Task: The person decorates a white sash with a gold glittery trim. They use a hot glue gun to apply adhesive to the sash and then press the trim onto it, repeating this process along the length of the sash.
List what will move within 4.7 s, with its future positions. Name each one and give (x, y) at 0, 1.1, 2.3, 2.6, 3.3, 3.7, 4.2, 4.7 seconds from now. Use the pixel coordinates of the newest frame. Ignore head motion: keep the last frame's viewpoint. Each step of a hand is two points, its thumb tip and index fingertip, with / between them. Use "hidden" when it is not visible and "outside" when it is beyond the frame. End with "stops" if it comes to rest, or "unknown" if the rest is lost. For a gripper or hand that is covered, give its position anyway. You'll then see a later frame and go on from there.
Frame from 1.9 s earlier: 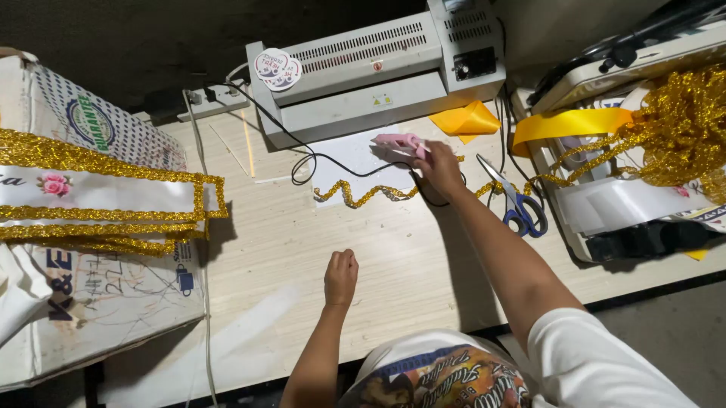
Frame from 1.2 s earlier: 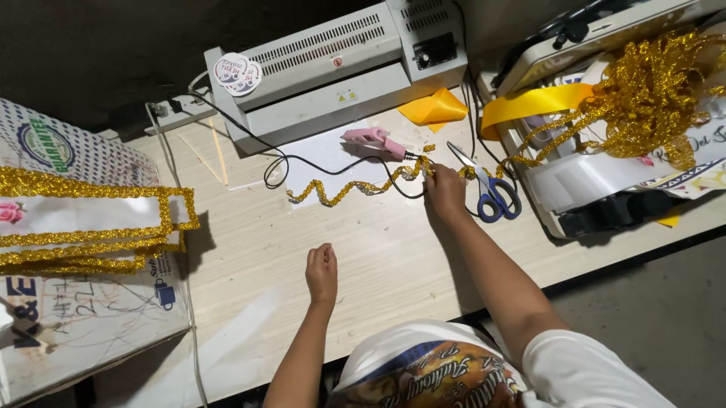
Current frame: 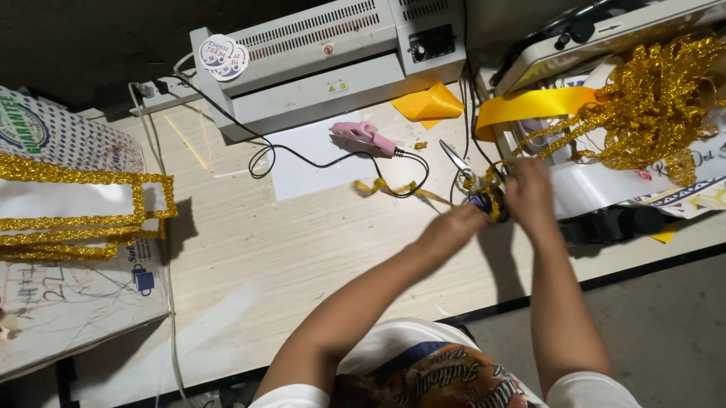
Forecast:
white satin sash with script and roses: (697, 158) (697, 158) (678, 184) (594, 181) (368, 233) (347, 232) (357, 238) (359, 238)
left hand: (477, 225)/(483, 221) (493, 255)/(486, 255) (498, 238)/(499, 222) (410, 218)/(419, 209) (221, 257)/(222, 255) (194, 256)/(191, 258) (209, 259)/(179, 247) (369, 283)/(370, 262)
right hand: (509, 179)/(505, 168) (582, 190)/(580, 181) (530, 223)/(536, 219) (438, 241)/(434, 230) (396, 229)/(399, 223) (446, 209)/(450, 202) (475, 209)/(476, 204) (484, 232)/(490, 208)

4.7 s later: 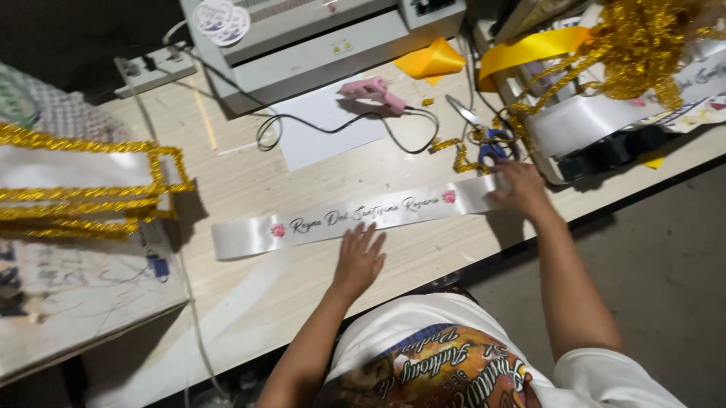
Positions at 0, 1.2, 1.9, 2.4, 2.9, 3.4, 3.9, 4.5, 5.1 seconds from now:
gold glittery trim: (463, 156) (495, 194) (473, 199) (409, 220) (377, 210) (358, 209) (352, 249) (451, 186) (461, 207)
white satin sash with script and roses: (365, 214) (373, 183) (378, 190) (378, 190) (378, 190) (371, 181) stops
blue-handled scissors: (482, 133) (482, 133) (482, 133) (482, 133) (482, 133) (482, 133) (482, 133) (482, 133) (502, 149)
left hand: (384, 255)/(383, 234) (417, 209)/(416, 190) (394, 230)/(399, 231) (281, 254)/(279, 257) (273, 254)/(258, 241) (263, 244)/(249, 235) (197, 328)/(184, 326) (200, 227)/(199, 229) (436, 243)/(438, 243)
right hand: (491, 193)/(495, 169) (452, 219)/(451, 218) (415, 213)/(415, 212) (537, 174)/(540, 178) (480, 181)/(482, 175) (391, 182)/(391, 168) (436, 215)/(430, 210) (664, 150)/(644, 151) (498, 172)/(501, 162)

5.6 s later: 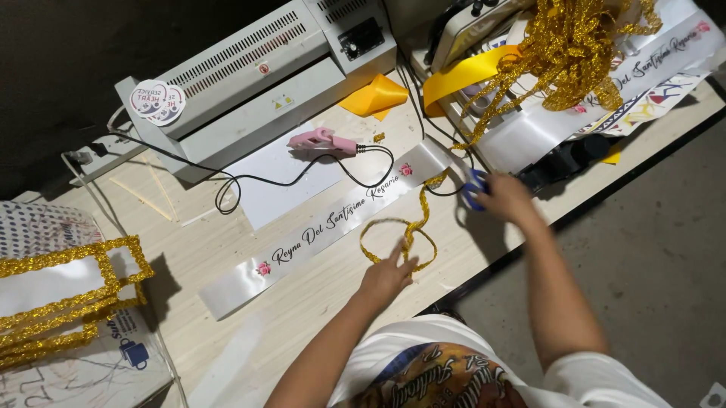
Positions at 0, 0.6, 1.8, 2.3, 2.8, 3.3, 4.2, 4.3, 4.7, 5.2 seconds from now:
pink hot glue gun: (322, 141) (322, 141) (322, 141) (322, 141) (322, 141) (322, 141) (304, 129) (305, 126) (315, 124) (331, 61)
gold glittery trim: (411, 232) (437, 273) (420, 231) (398, 200) (361, 226) (382, 249) (386, 244) (383, 234) stops
blue-handled scissors: (467, 181) (429, 125) (402, 121) stops
left hand: (410, 283)/(417, 261) (398, 316)/(412, 316) (309, 298)/(303, 279) (284, 283)/(283, 274) (244, 313)/(244, 315) (214, 324)/(215, 325) (235, 308)/(228, 313) (231, 308)/(225, 313) (244, 302)/(238, 306) (245, 301)/(239, 302)
right hand: (478, 197)/(486, 186) (443, 145)/(446, 135) (483, 226)/(481, 211) (300, 284)/(302, 283) (334, 249)/(343, 252) (441, 218)/(447, 222) (306, 148)/(309, 140) (308, 146)/(313, 132) (315, 141)/(319, 125) (296, 134)/(288, 113)

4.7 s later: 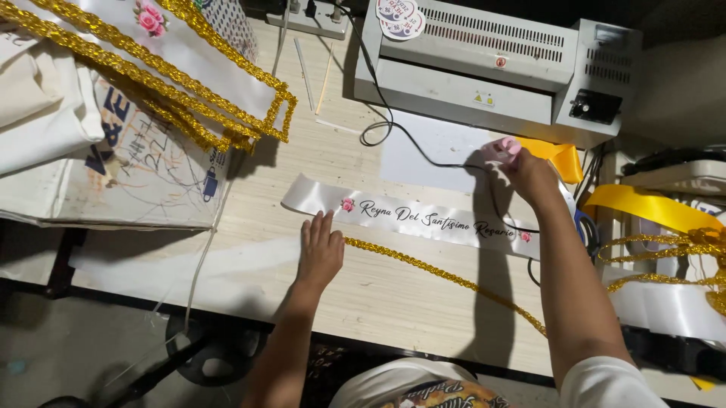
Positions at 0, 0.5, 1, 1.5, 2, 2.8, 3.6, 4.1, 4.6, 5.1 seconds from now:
pink hot glue gun: (501, 152) (623, 133) (392, 194) (404, 195) (394, 190) (362, 185) (373, 184) (357, 183) (351, 181) (351, 180)
white satin sash with script and roses: (434, 221) (434, 221) (434, 221) (434, 221) (449, 214) (444, 208) (449, 208) stops
left hand: (343, 239)/(336, 237) (344, 238)/(337, 235) (341, 240)/(335, 233) (286, 207)/(289, 197) (289, 191)/(298, 186) (292, 183)/(293, 179) (301, 184)/(305, 174) stops
right hand: (502, 168)/(514, 158) (535, 162)/(546, 142) (380, 213)/(379, 205) (386, 210)/(387, 205) (371, 200)/(378, 199) (333, 189)/(345, 191) (345, 186)/(356, 190) (329, 187)/(338, 191) (323, 188)/(331, 188) (321, 187)/(331, 189)

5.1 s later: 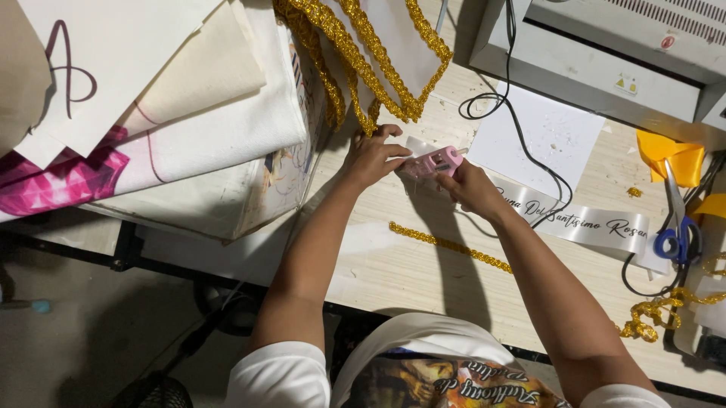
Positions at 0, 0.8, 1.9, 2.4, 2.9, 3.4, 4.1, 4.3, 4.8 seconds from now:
pink hot glue gun: (434, 162) (437, 164) (475, 183) (493, 192) (512, 200) (512, 211) (659, 205) (635, 178) (650, 149)
white satin sash with script and roses: (554, 216) (554, 216) (554, 216) (554, 216) (554, 216) (554, 216) (548, 216) (549, 208) (564, 206)
right hand: (437, 177)/(442, 178) (439, 177)/(445, 183) (475, 194)/(478, 200) (488, 201)/(493, 213) (502, 209)/(506, 223) (493, 222)/(503, 219) (631, 223)/(641, 211) (613, 192)/(621, 179) (629, 165)/(636, 147)

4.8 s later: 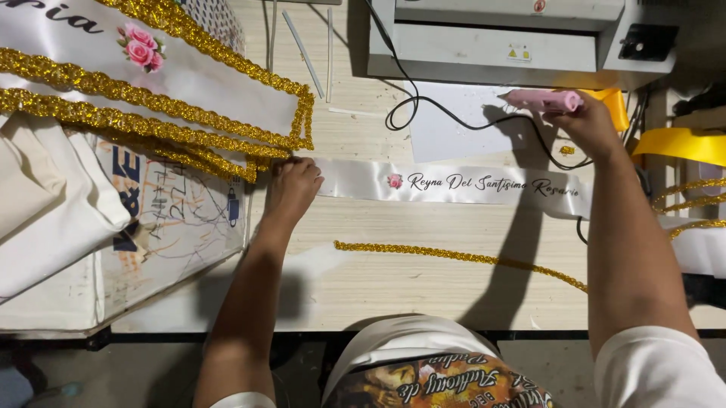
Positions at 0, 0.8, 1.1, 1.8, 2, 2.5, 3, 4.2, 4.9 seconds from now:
gold glittery trim: (463, 256) (463, 256) (463, 256) (463, 256) (463, 256) (463, 256) (467, 241) (459, 207) (459, 207)
left hand: (321, 179)/(317, 174) (317, 173)/(313, 170) (328, 180)/(332, 177) (319, 182)/(328, 180) (312, 166)/(314, 172) (267, 231)/(264, 225) (339, 244)/(339, 228) (314, 183)/(309, 180) (344, 209)/(335, 187)
right hand: (548, 118)/(550, 98) (539, 123)/(541, 110) (558, 143)/(580, 129) (456, 195)/(455, 183) (457, 195)/(455, 183) (442, 202)/(440, 195) (372, 244)/(370, 239) (385, 189)/(388, 185) (381, 188)/(388, 185)

